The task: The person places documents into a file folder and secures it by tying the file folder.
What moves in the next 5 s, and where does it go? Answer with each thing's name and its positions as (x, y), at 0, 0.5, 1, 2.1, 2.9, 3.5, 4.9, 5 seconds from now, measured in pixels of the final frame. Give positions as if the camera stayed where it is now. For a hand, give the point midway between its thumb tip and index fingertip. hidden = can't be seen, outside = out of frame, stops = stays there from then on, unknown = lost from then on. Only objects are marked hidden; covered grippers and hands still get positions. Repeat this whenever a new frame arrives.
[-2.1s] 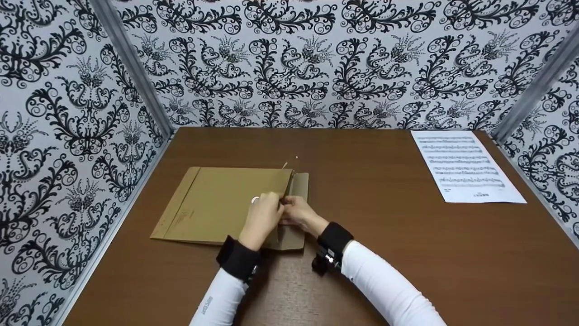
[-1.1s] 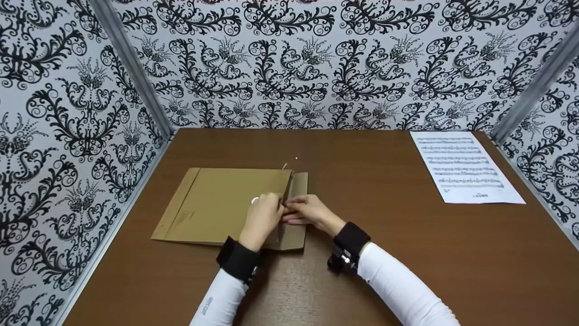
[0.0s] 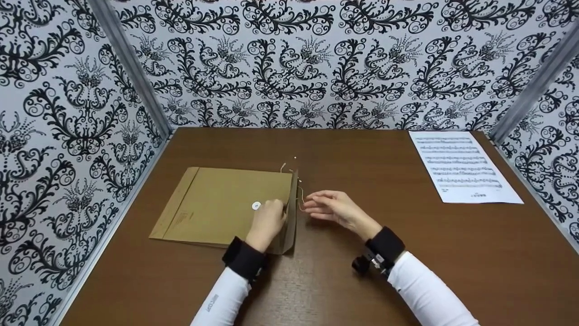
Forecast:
white sheet of music: (462, 166) (462, 166) (462, 166) (462, 166) (463, 166) (461, 167) (428, 179) (425, 180)
left hand: (284, 216) (286, 219) (297, 208) (337, 243) (337, 246) (335, 246) (334, 238) (336, 237)
right hand: (312, 201) (342, 198) (400, 189) (481, 198) (476, 204) (472, 208) (435, 222) (433, 223)

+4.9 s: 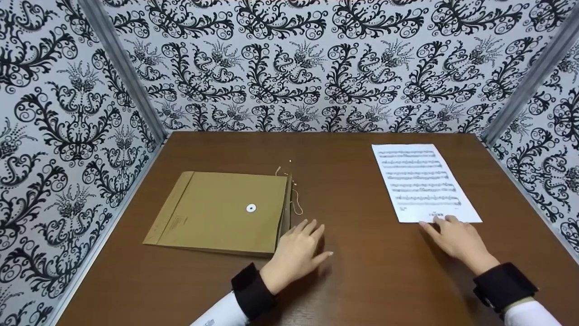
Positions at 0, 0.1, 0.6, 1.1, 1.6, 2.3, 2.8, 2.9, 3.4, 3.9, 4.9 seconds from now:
white sheet of music: (421, 181) (418, 182) (402, 187) (390, 194) (376, 201) (366, 210) (367, 212) (367, 212) (365, 212) (367, 214) (369, 216)
left hand: (329, 241) (331, 240) (336, 241) (337, 241) (340, 242) (341, 243) (339, 244) (339, 244) (339, 245) stops
right hand: (429, 223) (427, 225) (411, 235) (396, 244) (383, 255) (374, 269) (373, 268) (375, 264) (396, 227) (404, 213) (405, 206)

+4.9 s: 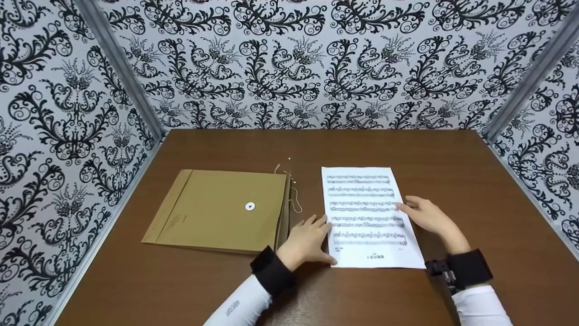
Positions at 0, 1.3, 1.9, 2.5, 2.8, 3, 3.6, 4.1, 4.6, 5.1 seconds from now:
white sheet of music: (368, 215) (367, 215) (364, 213) (362, 210) (358, 209) (356, 207) (355, 207) (356, 202) (356, 199) (353, 192)
left hand: (335, 245) (334, 246) (335, 245) (335, 246) (335, 246) (335, 246) (333, 240) (334, 222) (335, 213) (331, 204)
right hand: (404, 204) (400, 202) (391, 205) (381, 210) (379, 211) (381, 211) (383, 205) (385, 200) (382, 202) (379, 201)

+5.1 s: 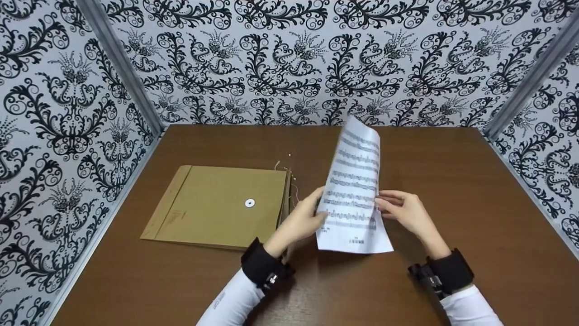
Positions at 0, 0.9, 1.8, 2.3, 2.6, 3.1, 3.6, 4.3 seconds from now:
white sheet of music: (354, 189) (356, 188) (363, 187) (366, 178) (363, 176) (358, 183) (357, 190) (349, 194)
left hand: (332, 202) (323, 201) (326, 195) (327, 195) (320, 190) (313, 190) (307, 191) (298, 193)
right hand: (380, 198) (390, 193) (396, 185) (400, 181) (396, 182) (399, 180) (408, 178) (412, 181)

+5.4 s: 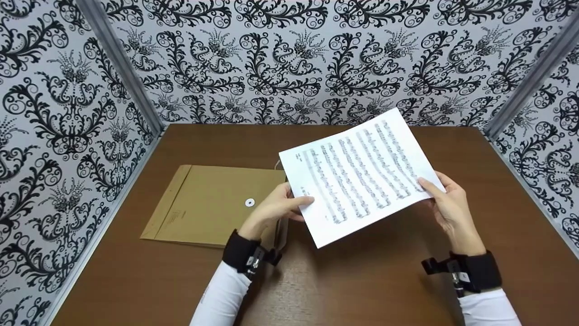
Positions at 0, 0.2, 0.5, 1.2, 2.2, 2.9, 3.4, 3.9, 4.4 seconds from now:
white sheet of music: (359, 177) (357, 177) (353, 177) (348, 179) (361, 199) (346, 195) (343, 200) (346, 201) (346, 204)
left hand: (316, 197) (314, 194) (307, 188) (295, 184) (307, 199) (285, 198) (285, 205) (288, 208) (290, 205)
right hand: (421, 177) (420, 177) (416, 179) (407, 187) (400, 200) (385, 194) (380, 196) stops

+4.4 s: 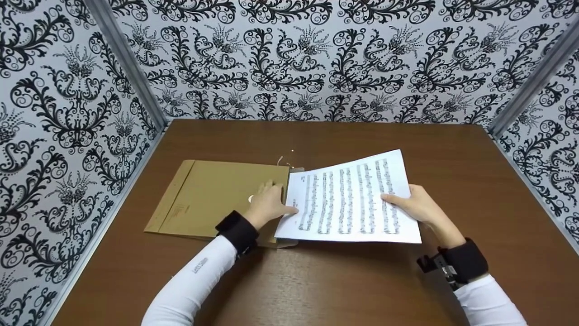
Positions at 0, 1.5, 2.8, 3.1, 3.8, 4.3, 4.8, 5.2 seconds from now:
white sheet of music: (348, 200) (343, 194) (337, 196) (338, 195) (330, 195) (328, 196) (317, 200) (304, 200)
left hand: (292, 201) (282, 211) (275, 207) stops
right hand: (384, 196) (378, 191) (374, 194) (375, 194) (369, 195) (367, 195) (355, 197) (342, 197)

